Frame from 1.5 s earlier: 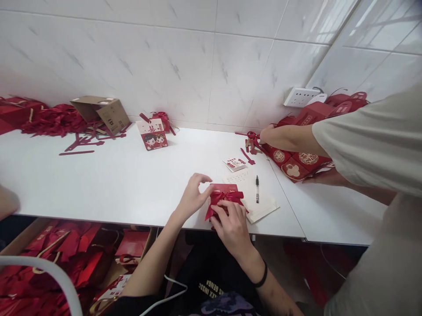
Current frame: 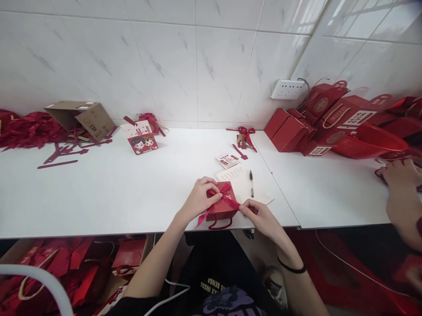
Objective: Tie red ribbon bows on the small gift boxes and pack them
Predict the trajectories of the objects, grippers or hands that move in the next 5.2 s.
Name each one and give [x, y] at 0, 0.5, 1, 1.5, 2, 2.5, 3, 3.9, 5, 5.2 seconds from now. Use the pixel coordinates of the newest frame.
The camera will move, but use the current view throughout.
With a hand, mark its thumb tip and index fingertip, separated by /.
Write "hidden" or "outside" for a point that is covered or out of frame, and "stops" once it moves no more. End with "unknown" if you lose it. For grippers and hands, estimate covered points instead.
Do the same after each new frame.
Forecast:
red gift box with ribbon bow and cord handle: [222, 201] [220, 202] [221, 201] [222, 200] [222, 201] [222, 203] [222, 203] [221, 203] [284, 231] [292, 238]
left hand: [222, 194]/[220, 196] [212, 188]/[207, 196] [208, 188]/[205, 196] [216, 193]/[208, 192] [208, 205]/[205, 203] [212, 188]/[207, 193] [210, 191]/[213, 193] [209, 188]/[212, 192] [295, 275]/[315, 286] [307, 293]/[330, 307]
right hand: [239, 202]/[245, 212] [223, 183]/[229, 190] [231, 187]/[234, 196] [236, 191]/[237, 190] [242, 197]/[240, 188] [227, 216]/[229, 176] [226, 217]/[229, 181] [224, 218]/[229, 180] [270, 252]/[350, 205] [279, 266]/[375, 218]

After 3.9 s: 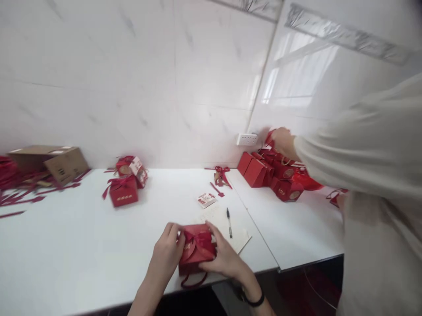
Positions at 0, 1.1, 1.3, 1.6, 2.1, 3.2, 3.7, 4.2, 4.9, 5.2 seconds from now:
red gift box with ribbon bow and cord handle: [196, 248] [236, 263] [241, 269] [243, 274] [238, 271] hidden outside hidden hidden hidden
clear pen with black ends: [229, 222] hidden hidden hidden hidden hidden [234, 225] [233, 238] [231, 214] [231, 217]
lined paper notepad: [225, 227] [225, 227] [225, 227] [225, 227] [225, 227] [225, 227] [225, 227] [225, 227] [211, 245] [209, 240]
left hand: [183, 231]/[186, 235] [245, 310]/[257, 314] outside outside [233, 314]/outside unknown
right hand: [201, 268]/[206, 220] [234, 295]/[274, 231] [241, 309]/[286, 239] outside/[296, 242] [242, 310]/[282, 238] unknown

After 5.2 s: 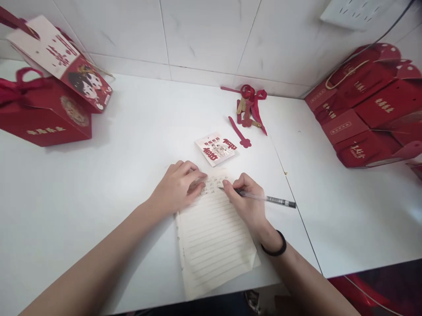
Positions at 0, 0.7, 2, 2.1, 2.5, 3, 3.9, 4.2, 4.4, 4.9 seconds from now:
clear pen with black ends: [258, 197] [260, 191] [257, 183] [257, 183] [271, 186] [215, 185] [245, 108] [223, 165] [223, 160] [164, 148]
small white card with red print: [216, 148] [216, 148] [216, 148] [216, 148] [216, 148] [211, 152] [255, 67] [239, 102] [239, 102] [247, 102]
left hand: [202, 182]/[206, 179] [202, 182]/[206, 179] [199, 184]/[204, 180] [200, 185]/[204, 180] [199, 185]/[204, 181] [195, 182]/[199, 184] [177, 187]/[186, 187] [178, 183]/[187, 186] [178, 184]/[188, 186] [186, 192]/[195, 190]
right hand: [224, 180]/[237, 192] [229, 182]/[243, 193] [228, 180]/[240, 191] [227, 179]/[240, 191] [238, 171]/[245, 184] [206, 175]/[208, 158] [259, 85]/[256, 87] [228, 151]/[231, 150] [227, 152]/[229, 150] [245, 103]/[236, 105]

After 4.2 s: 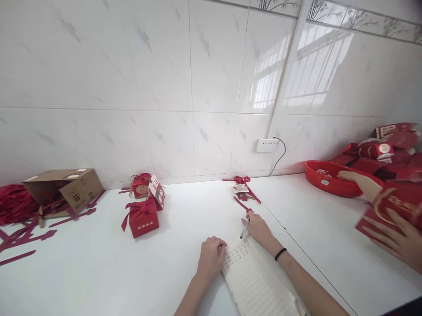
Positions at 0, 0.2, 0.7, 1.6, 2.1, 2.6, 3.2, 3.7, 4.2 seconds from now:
clear pen with black ends: [245, 230] [244, 226] [208, 222] [113, 211] hidden hidden hidden [98, 226] [127, 246]
small white card with red print: [241, 188] [241, 188] [244, 187] outside hidden hidden hidden hidden hidden
bunch of red ribbon and strap scraps: [243, 190] [243, 190] [243, 190] [243, 190] [242, 188] [242, 184] [239, 191] [108, 263] [1, 276]
tan strap: hidden hidden hidden hidden hidden hidden [232, 195] [206, 239] [206, 239]
left hand: [222, 245]/[227, 249] [222, 246]/[228, 249] [228, 254]/[233, 252] unknown
right hand: [244, 218]/[246, 217] [244, 219]/[245, 217] [243, 187]/[239, 189] [90, 213]/[87, 219] [239, 199]/[248, 191] [236, 187]/[243, 183] [240, 191]/[239, 190] [94, 252]/[95, 243] [110, 254]/[123, 245]

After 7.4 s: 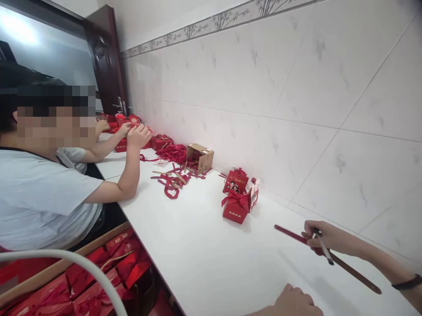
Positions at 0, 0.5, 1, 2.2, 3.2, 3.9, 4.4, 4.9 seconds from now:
clear pen with black ends: [324, 247] [233, 166] [269, 167] outside stops
red and white gift box with cartoon couple: [253, 193] [253, 193] [253, 193] [253, 196] outside [349, 315] [346, 310] outside
tan strap: [355, 273] [204, 178] hidden hidden hidden hidden hidden hidden
right hand: [308, 244]/[313, 239] [222, 170]/[224, 170] [255, 157]/[257, 163] [250, 185]/[252, 185] outside outside outside outside

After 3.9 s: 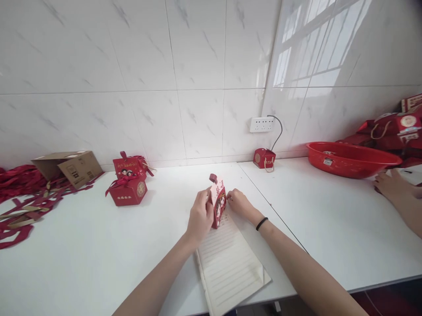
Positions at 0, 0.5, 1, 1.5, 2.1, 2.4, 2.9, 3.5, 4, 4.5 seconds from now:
red and white gift box with cartoon couple: [218, 204] [212, 202] [218, 217] [210, 223] [212, 224] [213, 225] [213, 226] [212, 226] [218, 213] [208, 200]
left hand: [207, 202]/[213, 190] [200, 197]/[204, 188] [207, 196]/[208, 192] [209, 199]/[216, 190] [209, 203]/[215, 185] [209, 204]/[218, 187] [208, 203]/[218, 185] [207, 204]/[217, 186] [216, 208]/[213, 183] [199, 189]/[209, 194]
right hand: [231, 198]/[226, 200] [234, 186]/[230, 189] [223, 193]/[226, 199] [218, 202]/[216, 198] [220, 203]/[218, 200] [218, 202]/[216, 201] [218, 201]/[215, 202] [217, 202]/[214, 201] [229, 186]/[229, 183] [231, 188]/[217, 187]

